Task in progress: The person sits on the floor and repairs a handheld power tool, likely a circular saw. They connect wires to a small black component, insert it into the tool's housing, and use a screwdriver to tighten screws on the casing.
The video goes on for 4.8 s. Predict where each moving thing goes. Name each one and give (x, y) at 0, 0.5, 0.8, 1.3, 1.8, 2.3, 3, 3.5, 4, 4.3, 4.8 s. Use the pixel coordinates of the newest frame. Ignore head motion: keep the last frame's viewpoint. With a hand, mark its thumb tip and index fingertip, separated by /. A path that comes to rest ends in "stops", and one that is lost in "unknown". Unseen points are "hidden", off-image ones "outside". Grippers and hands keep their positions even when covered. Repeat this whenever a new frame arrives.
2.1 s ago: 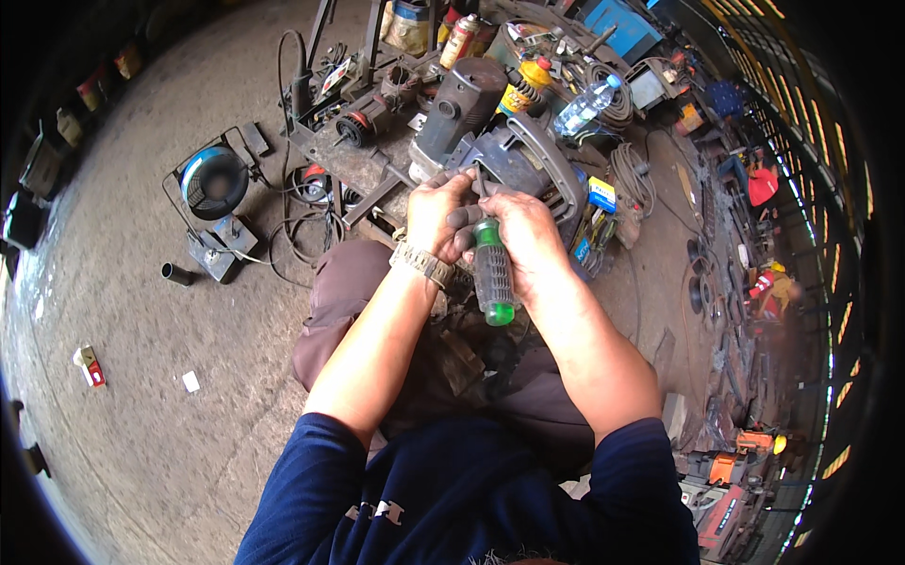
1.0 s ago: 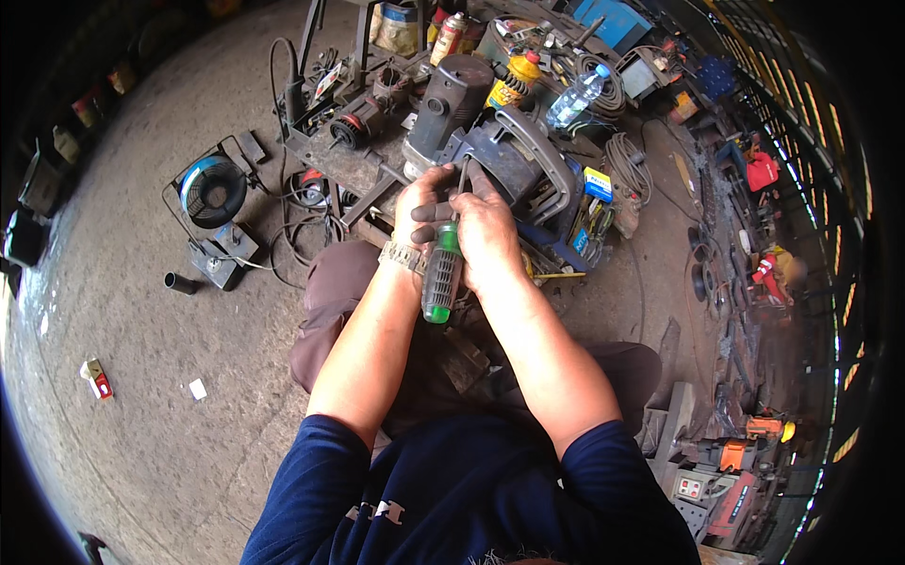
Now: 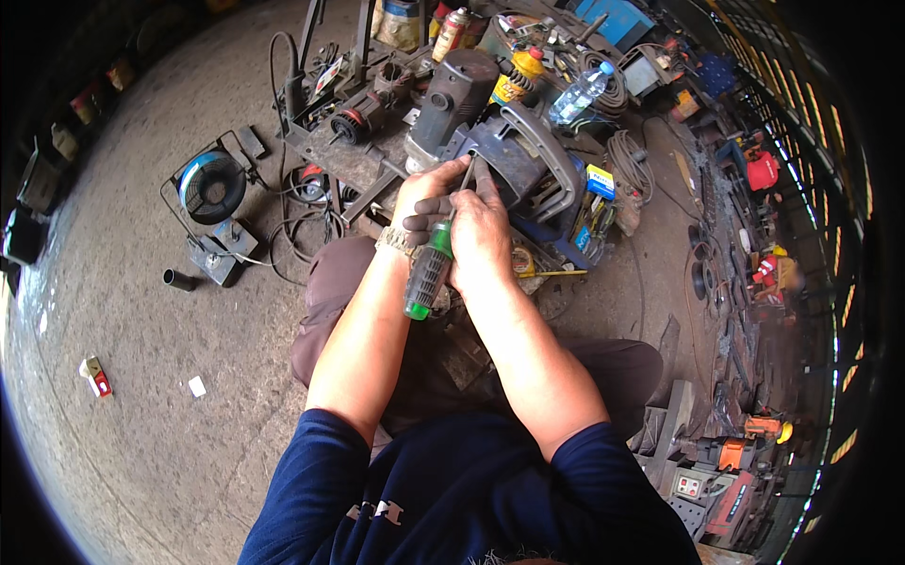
green and black handled screwdriver: (438, 243) (438, 237) (423, 238) (410, 236) (405, 223) (405, 224) (403, 222) (410, 215) (408, 223) (398, 220) (406, 217)
left hand: (461, 157)/(468, 166) (457, 154)/(464, 167) (381, 157)/(394, 176) (370, 238)/(408, 260) (408, 258)/(358, 235) (370, 236)/(383, 260) (398, 259)/(348, 235) (385, 272)/(367, 232) (367, 231)/(385, 261) (352, 223)/(386, 241) (363, 222)/(386, 242)
right hand: (457, 192)/(474, 159) (457, 190)/(465, 152) (453, 181)/(463, 151) (444, 180)/(463, 155) (427, 179)/(410, 172) (429, 177)/(424, 159) (410, 186)/(397, 177) (405, 215)/(395, 214) (457, 237)/(455, 218) (483, 225)/(533, 177) (493, 197)/(523, 155)

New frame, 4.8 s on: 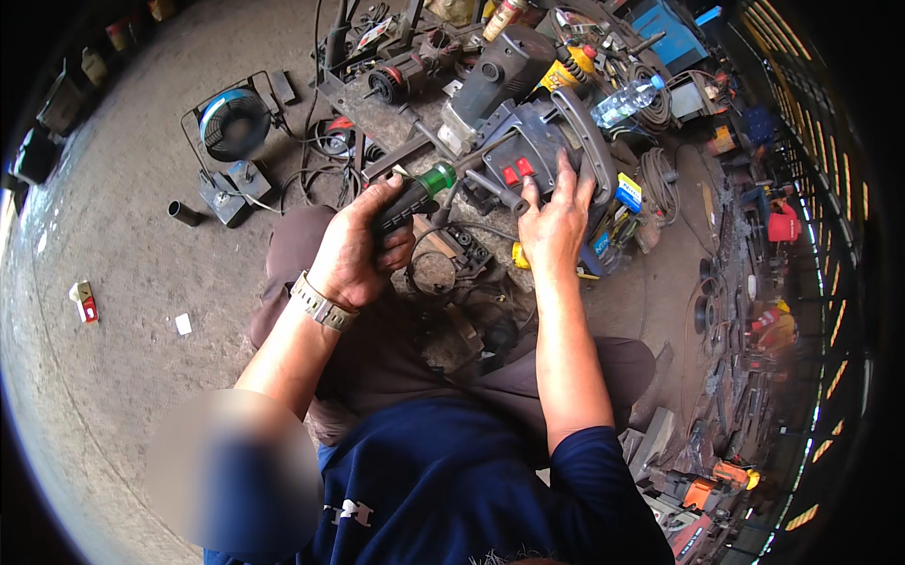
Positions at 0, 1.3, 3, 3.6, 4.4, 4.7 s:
green and black handled screwdriver: (433, 181) (444, 191) (532, 343) (509, 335) (477, 302) (479, 289)
left hand: (387, 177)/(407, 202) (423, 193)/(430, 217) (461, 239)/(470, 245) (461, 238)/(480, 239) (497, 207)/(506, 213) (501, 201)/(510, 205)
right hand: (523, 181)/(562, 145) (517, 154)/(553, 130) (528, 353)/(522, 311) (506, 345)/(498, 306) (473, 297)/(462, 287) (478, 283)/(469, 277)

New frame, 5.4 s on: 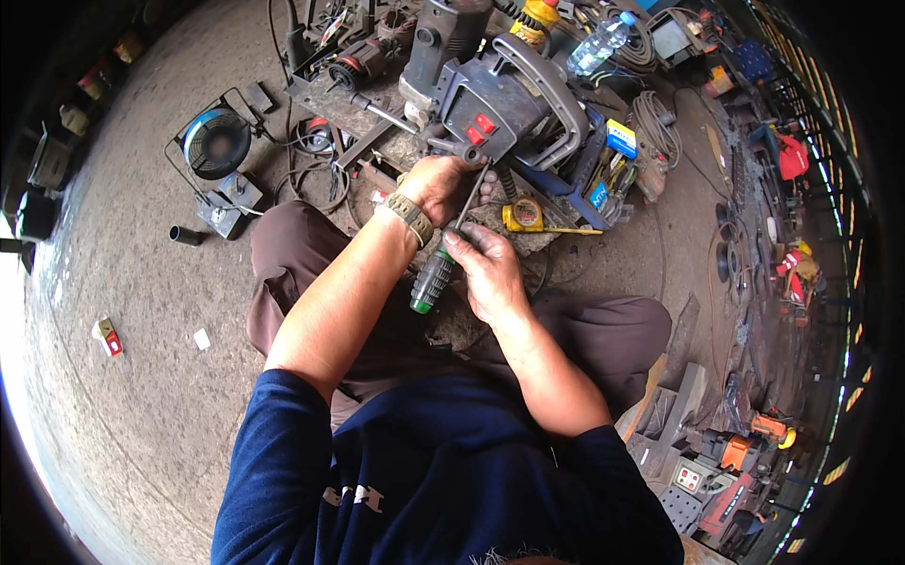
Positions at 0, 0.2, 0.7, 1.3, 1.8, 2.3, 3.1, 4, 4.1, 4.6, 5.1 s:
green and black handled screwdriver: (450, 247) (445, 241) (430, 231) (430, 225) (430, 225) (428, 237) (435, 228) (412, 268) (433, 275) (585, 214) hidden
left hand: (481, 160)/(488, 164) (479, 160)/(485, 161) (403, 237)/(424, 247) (420, 257)/(409, 226) (412, 259)/(406, 228) (375, 240)/(388, 236) (406, 235)/(430, 238) (408, 306)/(397, 261) (432, 311)/(420, 263) (506, 294)/(513, 266) (496, 303)/(495, 290)
right hand: (448, 234)/(441, 233) (452, 231)/(445, 225) (439, 227)/(429, 209) (538, 155)/(554, 147) (492, 188)/(503, 194) (451, 191)/(438, 187) (483, 177)/(477, 190) (532, 176)/(540, 198) (490, 249)/(485, 258) (589, 199)/(603, 194) (551, 139)/(562, 146)

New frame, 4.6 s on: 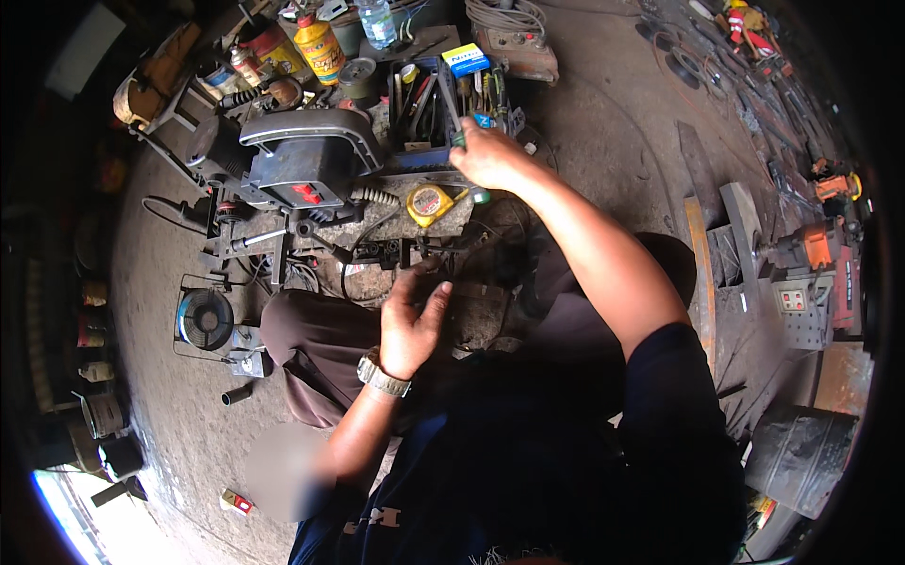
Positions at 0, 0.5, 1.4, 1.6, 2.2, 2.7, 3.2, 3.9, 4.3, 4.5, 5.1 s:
small black component with metal clip: hidden hidden (399, 31) (423, 69) (425, 190) (430, 189) (432, 184) stops
left hand: (443, 289)/(433, 261) (458, 294)/(452, 283) (446, 283)/(438, 273) (426, 247)/(427, 241) (417, 202)/(418, 191) (420, 198)/(421, 187) (421, 192)/(423, 181) stops
right hand: (455, 148)/(472, 127) (403, 121)/(421, 115) (416, 28)/(405, 24) (430, 76)/(427, 64) (432, 209)/(429, 198) (436, 207)/(433, 194) (440, 204)/(438, 188) (445, 188)/(444, 173) (446, 189)/(442, 175) stops

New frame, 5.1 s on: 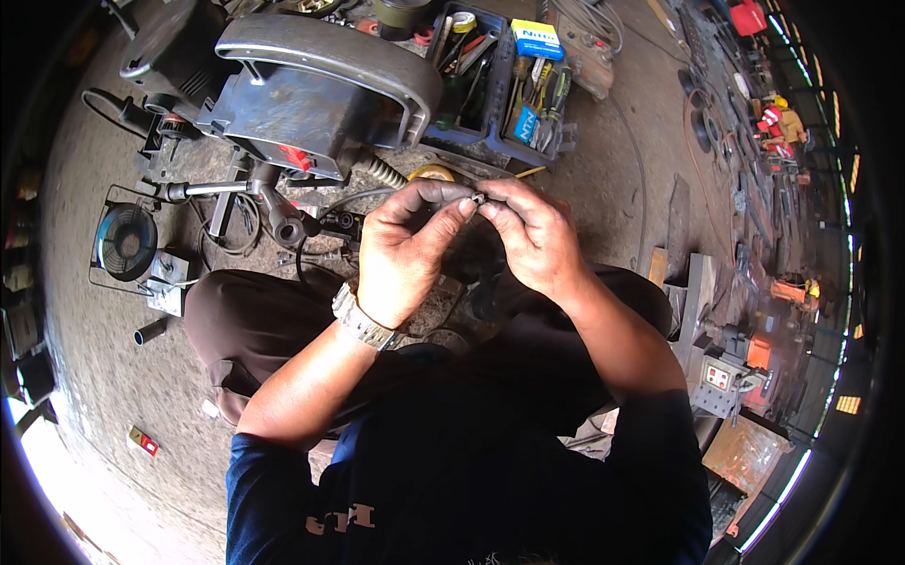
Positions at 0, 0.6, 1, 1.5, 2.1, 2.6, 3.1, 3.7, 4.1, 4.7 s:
small black component with metal clip: (481, 198) (474, 193) (470, 193) (479, 196) hidden hidden hidden hidden hidden (582, 149)
left hand: (467, 207)/(470, 197) (457, 194)/(461, 189) (445, 188)/(455, 189) (445, 190)/(459, 190) (437, 196)/(442, 198) (410, 160)/(433, 158) (395, 150)/(421, 146) (383, 178)/(412, 175) (421, 174)/(436, 176) (449, 193)/(454, 190)
right hand: (492, 206)/(479, 183) (487, 211)/(479, 189) (490, 210)/(479, 188) (499, 204)/(486, 189) (487, 212)/(479, 197) (461, 207)/(460, 184) (466, 194)/(459, 178) (60, 143)/(72, 114) (541, 191)/(516, 149) (589, 164)/(586, 149)

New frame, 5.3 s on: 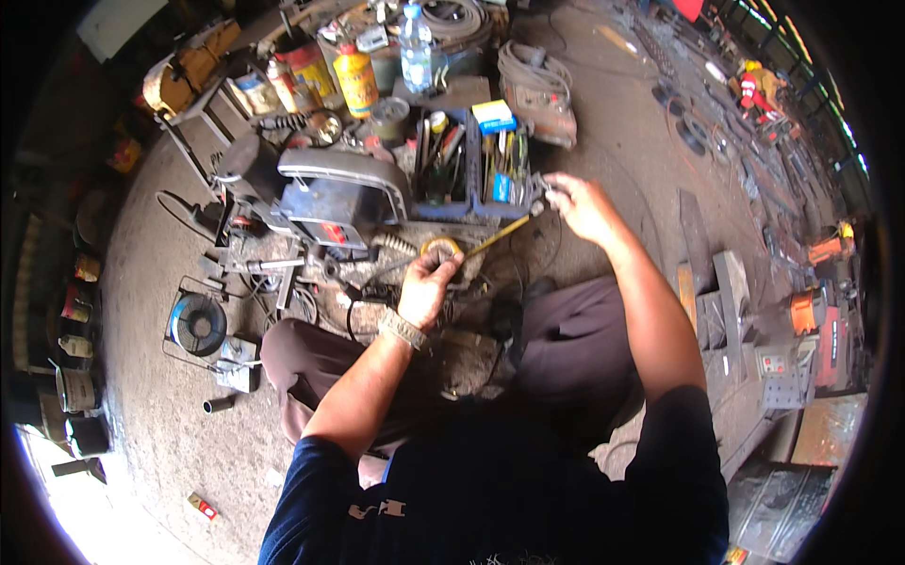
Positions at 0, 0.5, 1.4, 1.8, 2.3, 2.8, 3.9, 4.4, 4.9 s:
small black component with metal clip: (544, 185) (553, 184) (569, 191) (593, 215) (607, 217) (573, 198) (592, 202) (596, 206) (626, 221)
left hand: (458, 257)/(462, 254) (483, 338)/(485, 309) (418, 333)/(400, 323) (475, 355)/(467, 348) (463, 343)/(464, 344) (395, 346)/(386, 346) unknown
right hand: (551, 194)/(544, 181) (563, 190)/(554, 179) (579, 199)/(567, 187) (602, 221)/(593, 210) (616, 225)/(608, 218) (583, 204)/(573, 195) (601, 209)/(591, 200) (609, 218)/(599, 205) (634, 230)/(626, 219)

